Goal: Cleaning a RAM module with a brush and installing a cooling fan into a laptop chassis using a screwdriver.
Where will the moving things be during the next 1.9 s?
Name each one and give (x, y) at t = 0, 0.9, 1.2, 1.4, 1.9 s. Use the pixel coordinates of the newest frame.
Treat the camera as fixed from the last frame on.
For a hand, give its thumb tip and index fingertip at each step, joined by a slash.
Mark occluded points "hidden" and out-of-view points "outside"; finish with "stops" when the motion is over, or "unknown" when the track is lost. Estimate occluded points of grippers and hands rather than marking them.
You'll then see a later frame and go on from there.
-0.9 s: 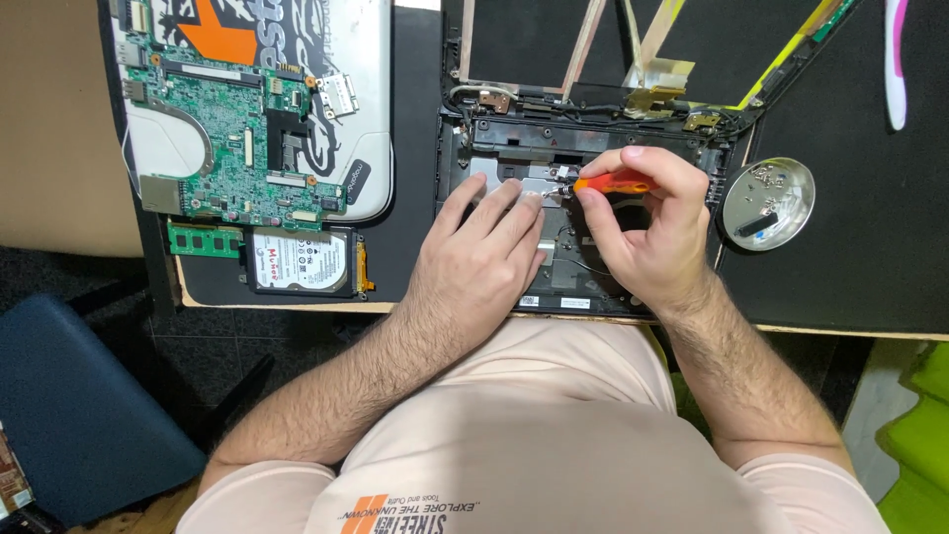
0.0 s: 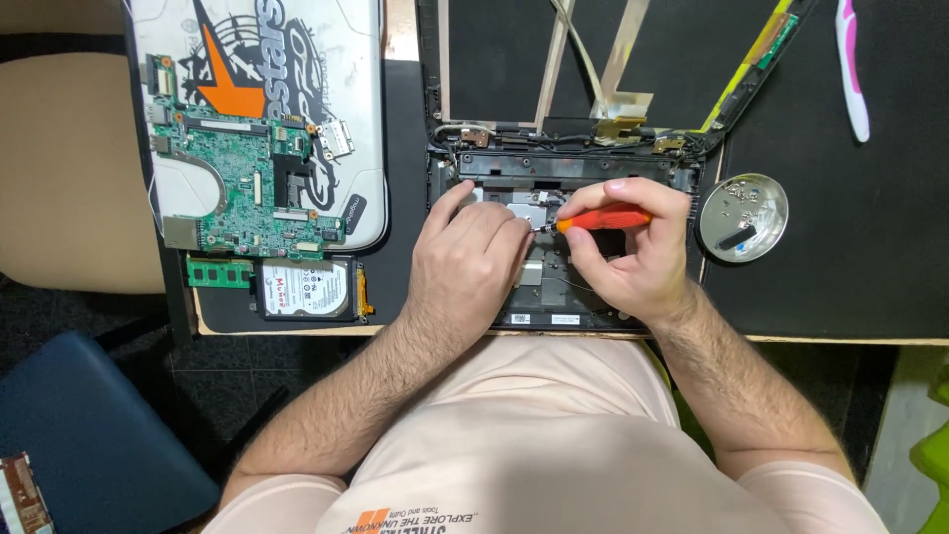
right hand: (565, 226)/(607, 187) (559, 211)/(597, 174) (558, 214)/(590, 180) (555, 218)/(587, 184) (554, 215)/(581, 188)

